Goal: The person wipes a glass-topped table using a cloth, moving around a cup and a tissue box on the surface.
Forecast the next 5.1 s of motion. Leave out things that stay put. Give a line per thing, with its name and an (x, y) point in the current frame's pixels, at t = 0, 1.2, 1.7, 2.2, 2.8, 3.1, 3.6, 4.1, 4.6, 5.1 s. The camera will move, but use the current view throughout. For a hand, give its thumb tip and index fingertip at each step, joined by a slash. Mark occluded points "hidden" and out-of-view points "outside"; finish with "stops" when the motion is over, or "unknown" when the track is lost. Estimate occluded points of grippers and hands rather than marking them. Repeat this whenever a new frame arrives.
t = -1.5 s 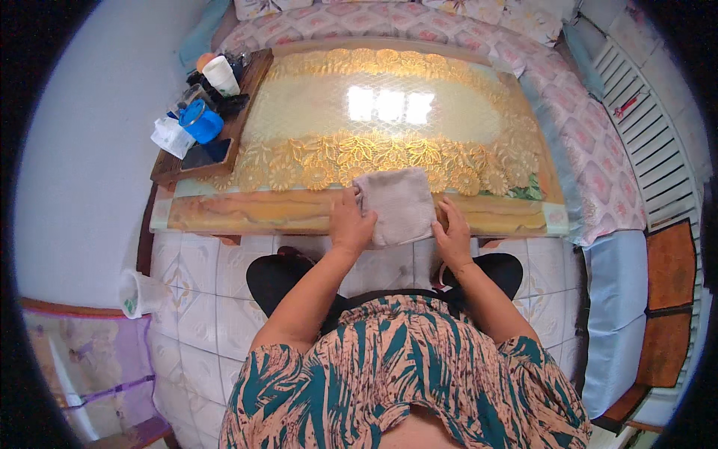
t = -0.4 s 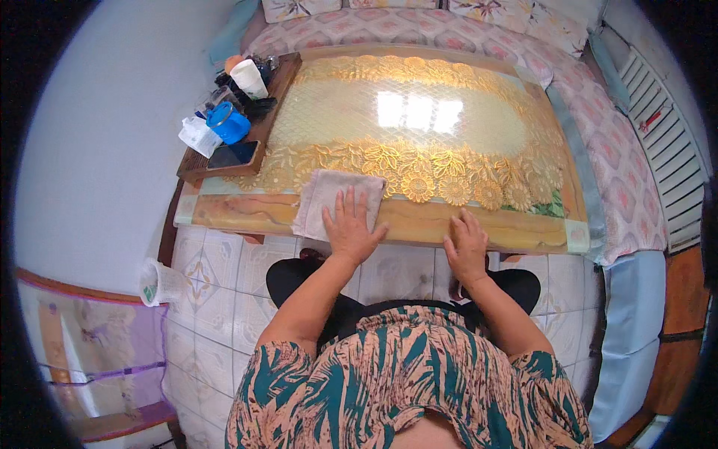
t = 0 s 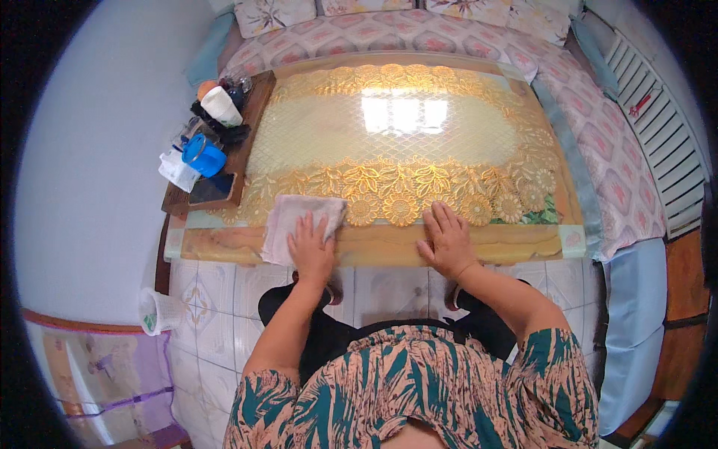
folded pale pink cloth: (303, 229) (378, 235) (368, 189) (267, 192) (363, 230) (251, 245) (194, 239) (179, 245) (205, 246) (376, 237)
left hand: (335, 242)/(329, 217) (404, 264)/(414, 233) (401, 199)/(398, 172) (295, 182)/(283, 166) (393, 253)/(396, 226) (280, 241)/(268, 222) (208, 236)/(197, 224) (193, 235)/(183, 227) (225, 247)/(213, 230) (406, 268)/(409, 237)
right hand: (423, 242)/(430, 211) (425, 239)/(433, 210) (440, 231)/(448, 211) (441, 235)/(448, 215) (447, 227)/(451, 210) (449, 225)/(453, 210) (455, 230)/(463, 212) (454, 236)/(462, 215) (444, 236)/(452, 216) (442, 229)/(450, 210)

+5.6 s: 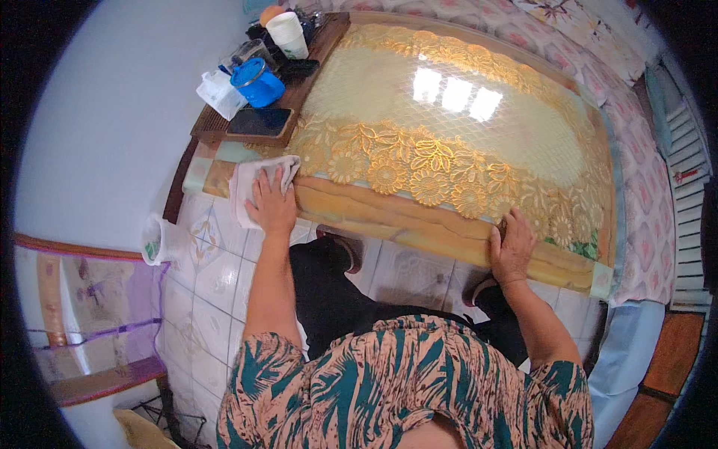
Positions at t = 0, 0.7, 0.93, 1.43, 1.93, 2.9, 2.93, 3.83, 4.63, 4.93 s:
folded pale pink cloth: (263, 190) (317, 145) (364, 155) (331, 169) (428, 203) (459, 211) (458, 210) (472, 213) (568, 255) (474, 198)
left hand: (296, 189)/(284, 167) (354, 148)/(343, 124) (399, 166)/(393, 140) (358, 186)/(357, 157) (449, 242)/(465, 208) (443, 204)/(423, 173) (432, 202)/(412, 172) (438, 209)/(430, 200) (429, 181)/(420, 159) (422, 182)/(417, 161)
right hand: (495, 231)/(508, 214) (490, 232)/(503, 216) (487, 229)/(500, 214) (481, 222)/(492, 207) (473, 220)/(485, 203) (464, 230)/(483, 207) (451, 233)/(471, 208) (442, 235)/(453, 202) (539, 257)/(559, 238) (456, 215)/(455, 187)

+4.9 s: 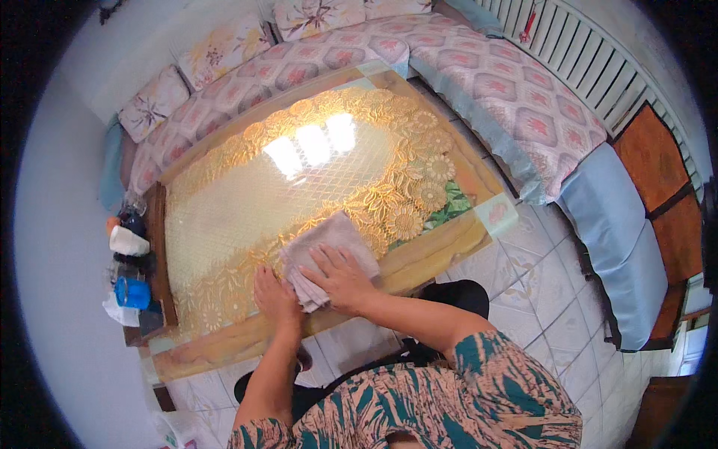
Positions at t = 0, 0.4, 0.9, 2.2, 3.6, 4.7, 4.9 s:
folded pale pink cloth: (330, 259) (455, 176) (367, 254) (442, 220) (377, 226) (266, 291) (325, 276)
left hand: (283, 281)/(266, 268) (285, 284)/(267, 270) (283, 284)/(266, 270) (285, 283)/(267, 269) (232, 317)/(216, 310) stops
right hand: (327, 287)/(305, 267) (437, 195)/(437, 164) (365, 282)/(345, 256) (428, 251)/(424, 214) (359, 256)/(350, 226) (289, 317)/(258, 298) (345, 295)/(316, 279)

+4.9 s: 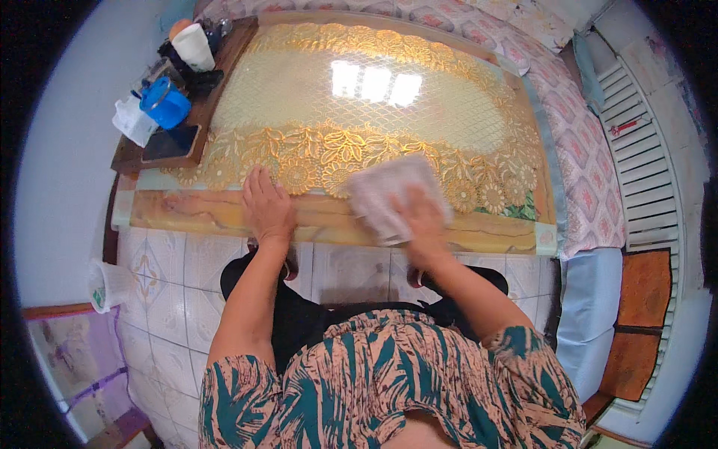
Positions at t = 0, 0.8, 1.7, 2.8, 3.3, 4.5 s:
folded pale pink cloth: (399, 199) (472, 205) (357, 197) (324, 201) (243, 143) (144, 201)
left hand: (277, 187)/(263, 169) (292, 219)/(285, 198) (341, 214)/(311, 190) (361, 227)/(358, 197) (285, 149)/(271, 128) (163, 199)/(150, 186)
right hand: (403, 227)/(393, 197) (466, 232)/(478, 204) (442, 214)/(454, 197) (454, 217)/(464, 200) (456, 215)/(466, 199) (463, 218)/(472, 202)

